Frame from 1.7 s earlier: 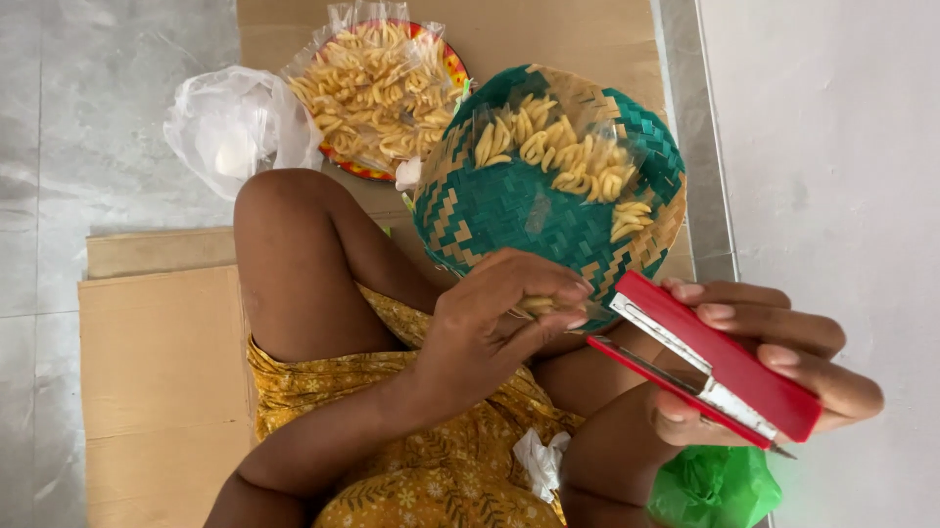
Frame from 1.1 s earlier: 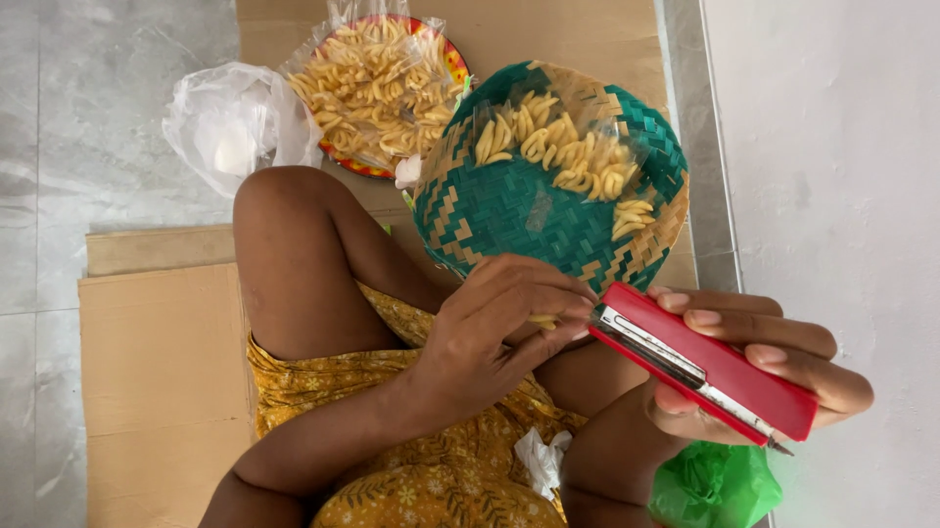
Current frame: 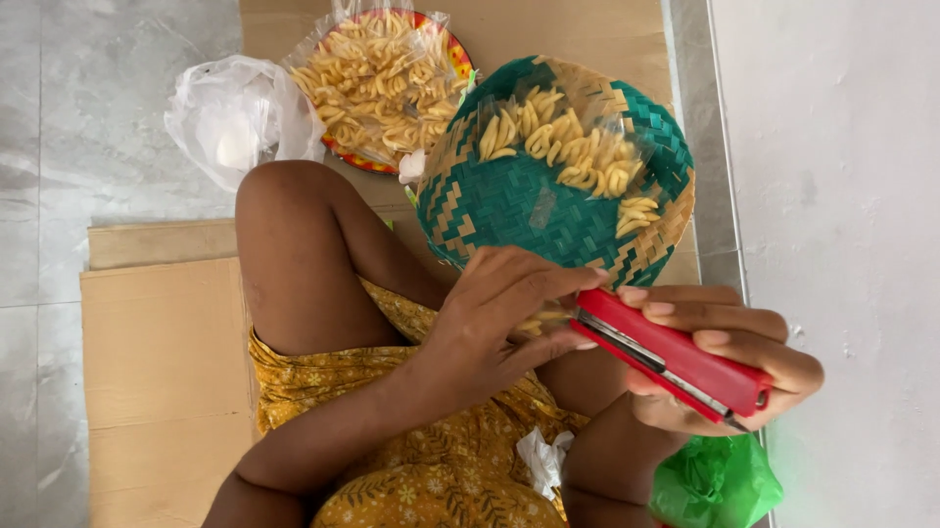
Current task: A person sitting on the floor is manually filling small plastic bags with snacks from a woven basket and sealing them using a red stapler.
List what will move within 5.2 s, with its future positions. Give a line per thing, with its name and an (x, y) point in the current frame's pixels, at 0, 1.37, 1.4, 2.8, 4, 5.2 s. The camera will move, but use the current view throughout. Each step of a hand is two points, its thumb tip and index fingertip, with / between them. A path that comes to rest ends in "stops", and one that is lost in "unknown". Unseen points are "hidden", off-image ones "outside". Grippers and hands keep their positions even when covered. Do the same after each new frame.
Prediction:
red stapler: (671, 356) (711, 341) (708, 344) (644, 342) (659, 279) (782, 227)
small clear snack packet: (543, 320) (561, 300) (561, 300) (541, 307) (559, 281) (367, 48)
left hand: (577, 344)/(598, 275) (561, 314)/(576, 286) (561, 316)/(576, 287) (568, 342)/(584, 271) (552, 299)/(568, 266) (378, 52)/(373, 35)
right hand: (623, 375)/(729, 343) (675, 384)/(780, 332) (673, 386)/(782, 335) (609, 362)/(700, 323) (630, 311)/(717, 264) (825, 239)/(797, 237)

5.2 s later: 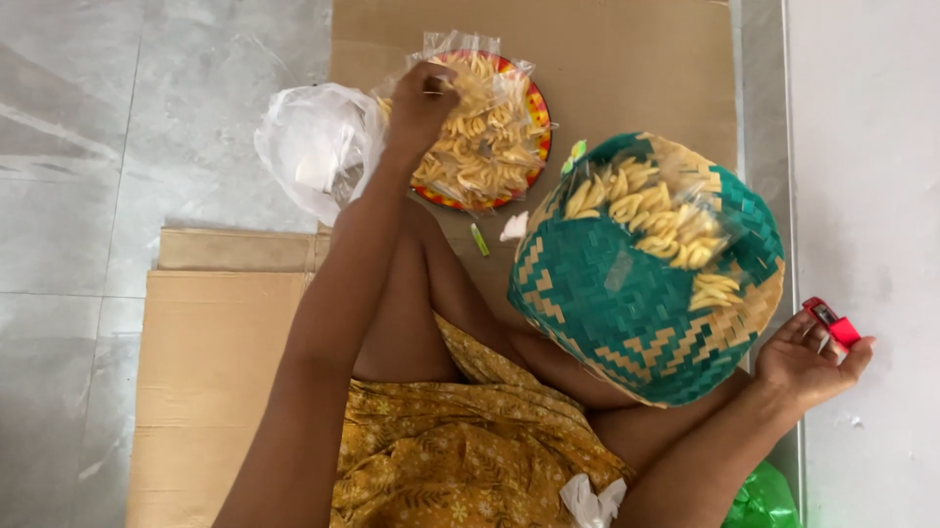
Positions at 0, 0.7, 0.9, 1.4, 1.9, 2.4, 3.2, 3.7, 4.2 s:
red stapler: (831, 323) (817, 307) (815, 307) (807, 315) (812, 319) (817, 312) outside (852, 512) (807, 508)
small clear snack packet: (586, 195) (586, 195) (586, 195) (586, 195) (586, 195) (583, 179) (621, 321) (635, 397) (629, 413)
left hand: (455, 96)/(453, 80) (479, 149)/(485, 139) (479, 156)/(480, 155) (473, 167)/(469, 161) (489, 133)/(503, 100) (572, 171)/(573, 150) (629, 322)/(639, 272) (661, 416)/(673, 404) (649, 434)/(669, 420)
right hand: (876, 344)/(846, 335) (858, 324)/(833, 311) (855, 324)/(828, 310) (846, 328)/(825, 320) (857, 336)/(831, 326) (862, 334)/(836, 321) outside outside outside

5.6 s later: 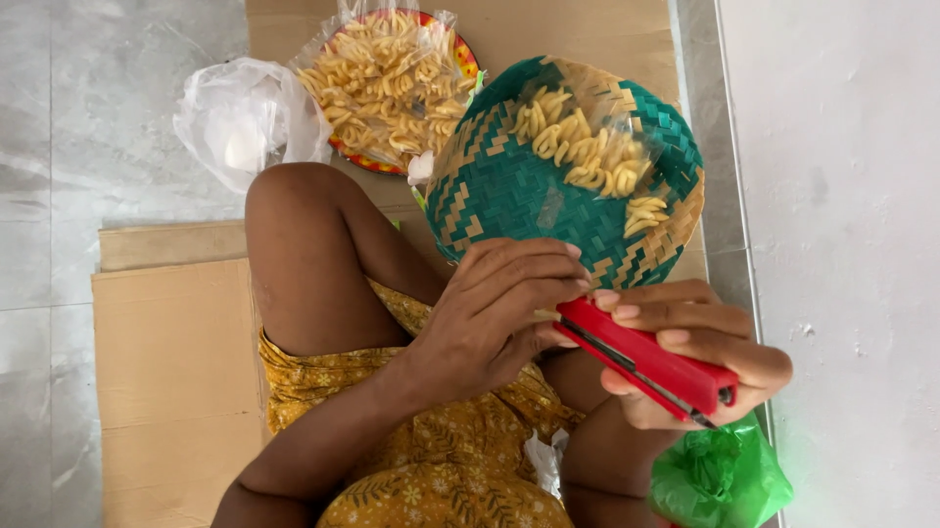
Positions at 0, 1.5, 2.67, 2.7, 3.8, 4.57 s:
red stapler: (646, 359) (669, 355) (613, 329) (617, 326) (804, 255) (757, 221)
small clear snack packet: (546, 314) hidden hidden hidden (378, 107) (426, 71)
left hand: (575, 333)/(578, 293) (570, 326)/(568, 303) (548, 323)/(555, 282) (548, 323)/(554, 282) (373, 102)/(366, 72) (406, 74)/(418, 48)
right hand: (604, 378)/(695, 345) (626, 391)/(728, 346) (574, 345)/(655, 305) (576, 343)/(659, 301) (852, 270)/(822, 267) (792, 225)/(765, 220)

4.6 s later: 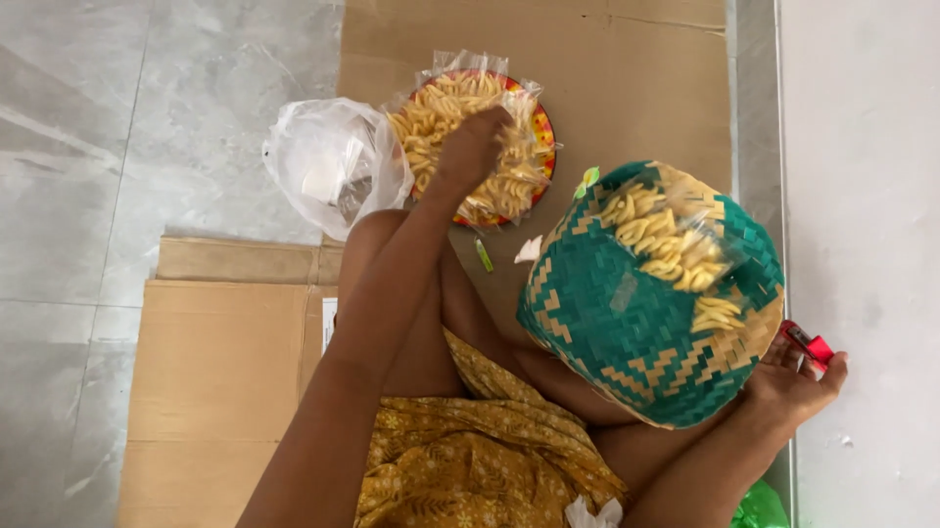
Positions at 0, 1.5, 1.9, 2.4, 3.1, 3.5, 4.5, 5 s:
red stapler: (808, 345) (788, 332) (787, 330) (783, 333) (771, 327) (783, 331) outside (817, 345)
small clear snack packet: (717, 312) (717, 312) (717, 312) (717, 312) (717, 301) (742, 307) (607, 338) (604, 330)
right hand: (845, 358)/(815, 344) (823, 341)/(796, 325) (819, 339)/(792, 322) (821, 339)/(793, 340) (817, 340)/(783, 344) (827, 340)/(794, 348) outside (819, 325)/(820, 343)

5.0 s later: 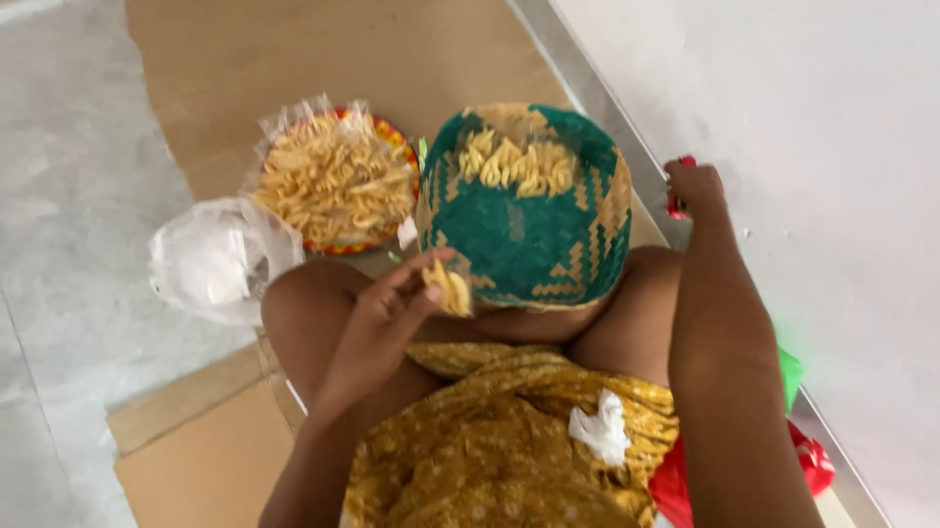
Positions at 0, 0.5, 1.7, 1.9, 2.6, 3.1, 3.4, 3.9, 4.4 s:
red stapler: (680, 186) (739, 142) (678, 298) (681, 299) (637, 297) (660, 281) (718, 293) (651, 317) (657, 307)
small clear snack packet: (449, 286) (556, 247) (548, 269) (551, 272) (530, 290) (550, 267) (564, 265) (575, 277) hidden
left hand: (446, 296)/(456, 257) (565, 268)/(575, 240) (547, 286)/(558, 251) (549, 288)/(561, 252) (570, 296)/(569, 255) (571, 289)/(575, 226) (559, 275)/(568, 248) (574, 279)/(567, 253) (571, 285)/(571, 254)
right hand: (671, 170)/(682, 183) (784, 118)/(743, 121) (663, 334)/(723, 267) (674, 334)/(716, 270) (622, 325)/(656, 266) (634, 308)/(699, 254) (708, 333)/(781, 275) (612, 359)/(696, 301) (631, 331)/(699, 284)

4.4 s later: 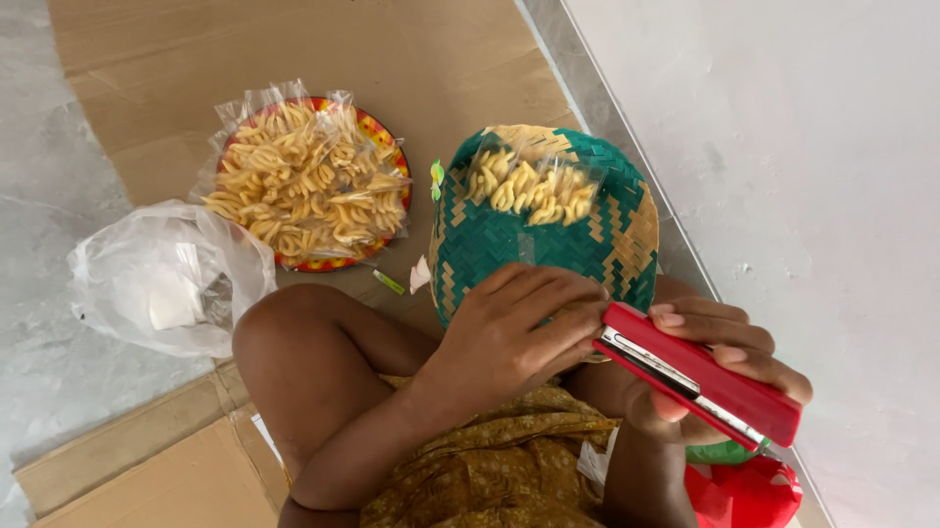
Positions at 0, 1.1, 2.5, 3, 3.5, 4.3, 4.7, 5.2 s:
red stapler: (696, 378) (687, 392) (743, 314) (787, 347) (808, 368) (832, 342) (781, 300) (726, 336)
small clear snack packet: hidden hidden hidden hidden (462, 161) (568, 158) (502, 155) (553, 285)
left hand: (596, 338)/(601, 310) (603, 380)/(618, 326) (318, 173)/(322, 150) (327, 171)/(321, 144) (468, 142)/(479, 129) (547, 133)/(543, 130) (493, 141)/(487, 113) (571, 299)/(574, 275)
right hand: (670, 405)/(740, 356) (650, 395)/(729, 360) (748, 363)/(794, 299) (792, 388)/(827, 321) (820, 406)/(837, 340) (857, 383)/(864, 317) (807, 335)/(814, 275) (733, 386)/(806, 327)

